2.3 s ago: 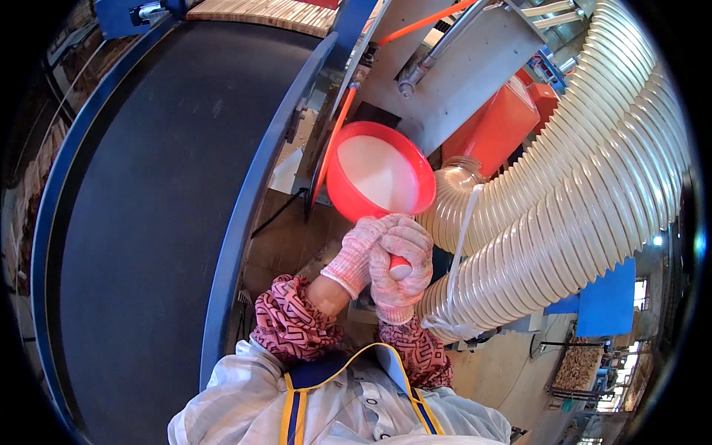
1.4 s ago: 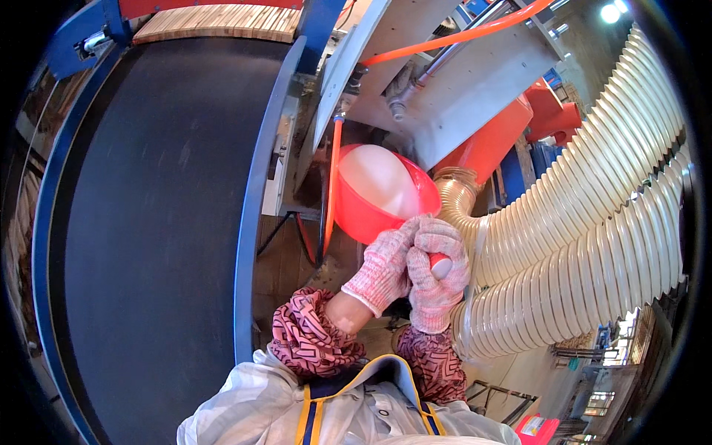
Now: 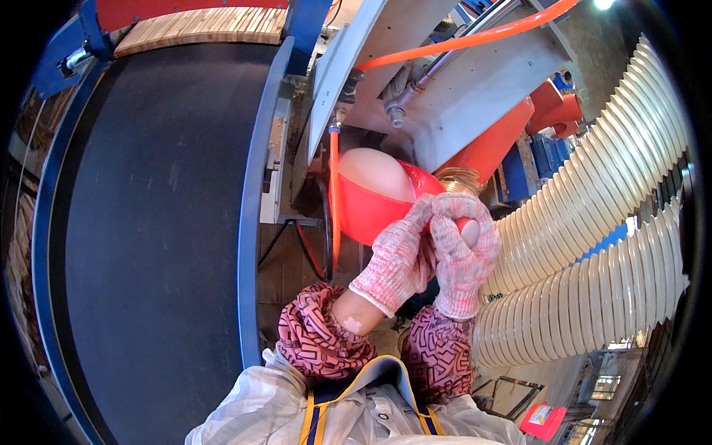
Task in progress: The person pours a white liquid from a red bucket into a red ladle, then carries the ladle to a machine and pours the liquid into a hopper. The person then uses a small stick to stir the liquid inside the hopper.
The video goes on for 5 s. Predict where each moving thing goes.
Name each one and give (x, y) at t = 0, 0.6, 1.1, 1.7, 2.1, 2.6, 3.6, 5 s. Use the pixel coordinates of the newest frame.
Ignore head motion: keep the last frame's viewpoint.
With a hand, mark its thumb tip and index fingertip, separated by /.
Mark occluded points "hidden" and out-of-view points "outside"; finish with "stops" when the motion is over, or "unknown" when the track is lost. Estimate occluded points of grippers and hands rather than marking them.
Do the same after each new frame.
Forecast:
red plastic ladle: (385, 200) (384, 200) (381, 194) (382, 189) (381, 187) (378, 168) (382, 143) (410, 130)
left hand: (427, 196)/(441, 203) (416, 192)/(437, 214) (421, 200)/(431, 215) (410, 210)/(416, 214) (409, 213)/(417, 217) (412, 215)/(415, 209) (442, 279)/(442, 257) (435, 260)/(434, 240)
right hand: (435, 221)/(445, 208) (440, 200)/(447, 191) (438, 173)/(447, 166) (434, 163)/(451, 150) (423, 158)/(444, 139) (424, 110)/(436, 103) (423, 70)/(448, 84) (448, 54)/(463, 66)

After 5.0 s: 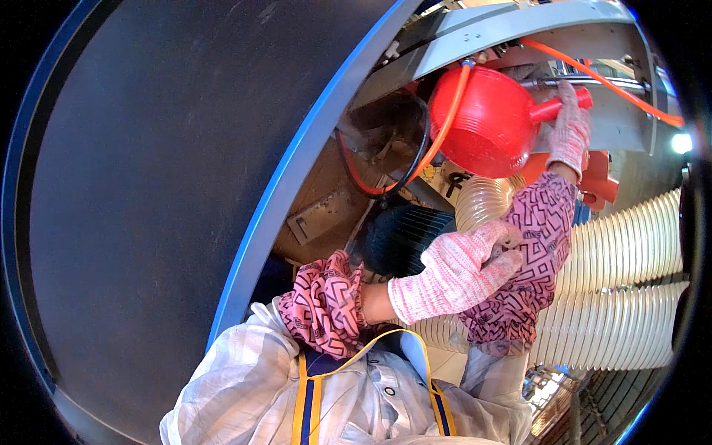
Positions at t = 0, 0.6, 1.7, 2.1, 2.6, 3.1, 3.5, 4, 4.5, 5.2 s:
red plastic ladle: (485, 120) (495, 122) (496, 115) (504, 115) stops
left hand: (512, 261)/(513, 239) (489, 256)/(487, 232) (497, 289)/(500, 265) (489, 285)/(491, 262) (481, 282)/(484, 257) (479, 284)/(478, 260) (477, 283)/(478, 260) (475, 283)/(473, 261) stops
right hand: (561, 84)/(561, 99) (569, 91)/(571, 93) (576, 87)/(575, 92) (583, 89)/(580, 91) (580, 88)/(577, 90) (579, 87)/(577, 90) stops

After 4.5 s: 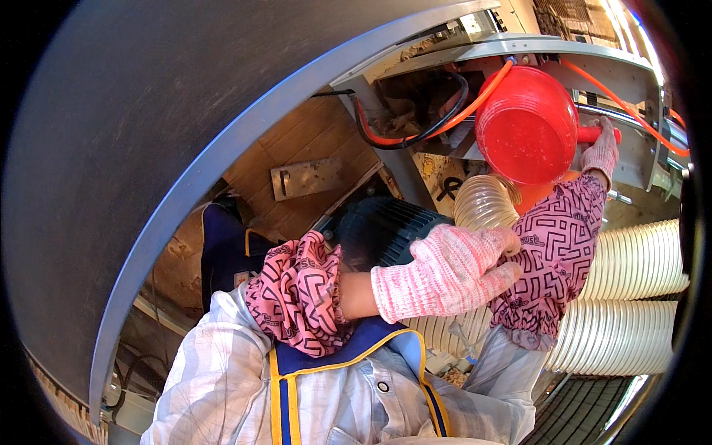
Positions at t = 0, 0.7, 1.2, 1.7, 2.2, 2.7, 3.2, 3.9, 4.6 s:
red plastic ladle: (527, 125) (528, 126) (527, 128) (525, 130) (521, 127) (518, 146) stops
left hand: (515, 274)/(509, 250) (516, 273)/(510, 249) (515, 274)/(508, 250) (514, 276)/(506, 254) (391, 99)/(391, 96) (388, 127)/(386, 114) (374, 112)/(367, 110) (383, 125)/(368, 117) (378, 118)/(371, 118)
right hand: (602, 118)/(600, 122) (601, 120)/(600, 124) (602, 124)/(599, 126) (600, 120)/(595, 125) (602, 124)/(597, 127) (597, 133)/(596, 140) (596, 130)/(595, 135) stops

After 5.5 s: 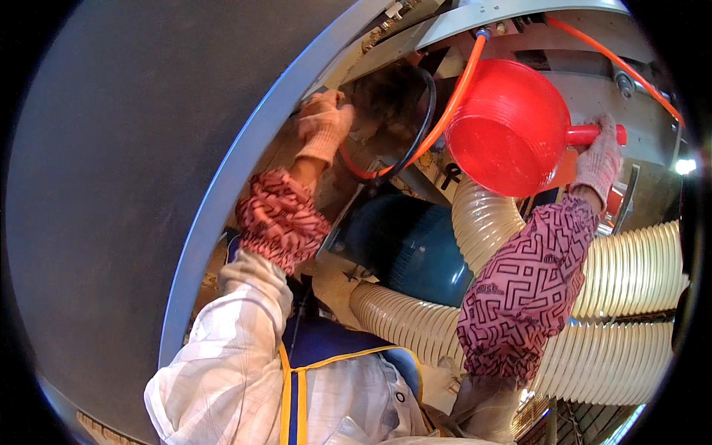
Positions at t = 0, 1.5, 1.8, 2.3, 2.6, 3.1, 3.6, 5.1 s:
red plastic ladle: (508, 127) (515, 135) (526, 135) (534, 134) (531, 130) (540, 141) (524, 131) (506, 122)
left hand: (347, 108)/(339, 100) (327, 190)/(322, 176) (327, 191)/(320, 179) (330, 191)/(324, 179) (329, 191)/(323, 177) (334, 196)/(331, 183) (343, 207)/(339, 200) (337, 214)/(333, 209)
right hand: (603, 115)/(597, 120) (604, 143)/(597, 146) (612, 155)/(599, 152) (599, 164)/(599, 165) (591, 163)/(602, 162) (591, 177)/(602, 181) (606, 174)/(589, 174) (593, 160)/(574, 158)

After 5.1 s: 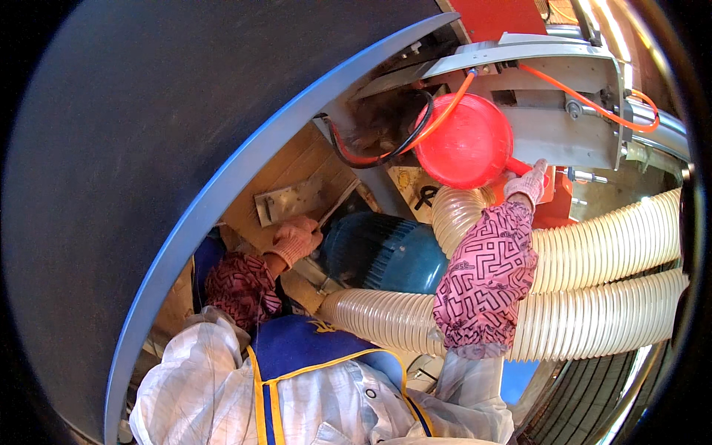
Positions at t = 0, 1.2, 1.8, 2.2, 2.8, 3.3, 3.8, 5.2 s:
red plastic ladle: (464, 140) (457, 140) (459, 140) (458, 140) (450, 137) (450, 136) (448, 135) (440, 117)
left hand: (318, 233)/(313, 229) (315, 234)/(309, 230) (318, 235)/(310, 230) (318, 234)/(310, 231) (314, 234)/(308, 227) (313, 231)/(306, 226) (306, 231)/(301, 224) (286, 181)/(278, 183)
right hand: (545, 163)/(528, 164) (540, 155)/(523, 165) (542, 154)/(524, 167) (542, 154)/(524, 166) (535, 149)/(511, 162) (532, 146)/(509, 157) (529, 142)/(507, 155) (397, 8)/(392, 19)

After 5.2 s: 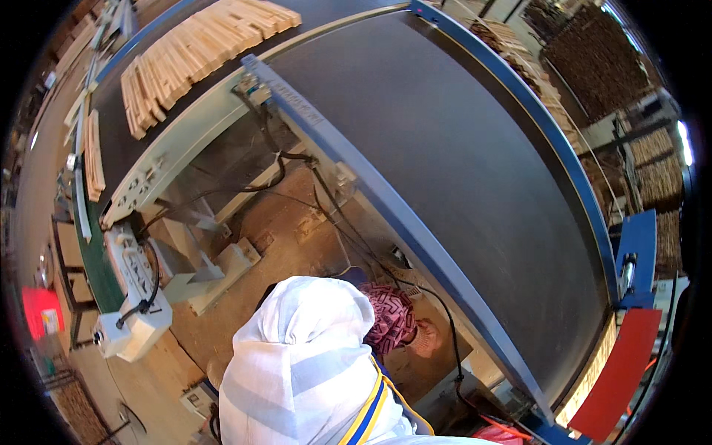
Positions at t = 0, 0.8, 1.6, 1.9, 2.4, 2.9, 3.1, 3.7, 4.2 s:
red plastic ladle: (497, 434) hidden outside stops
small thin stick: hidden hidden (370, 314) (378, 319) (381, 318) (383, 317) (381, 316) (393, 314) (393, 315)
left hand: (417, 352)/(415, 346) (425, 339)/(423, 336) (386, 365)/(387, 357) (385, 373)/(385, 365) (388, 371)/(388, 364) (390, 369)/(391, 363) (389, 367)/(388, 359) (388, 360)/(389, 353) (388, 361)/(389, 353)
right hand: (561, 372)/(550, 376) (564, 335)/(555, 343) outside stops

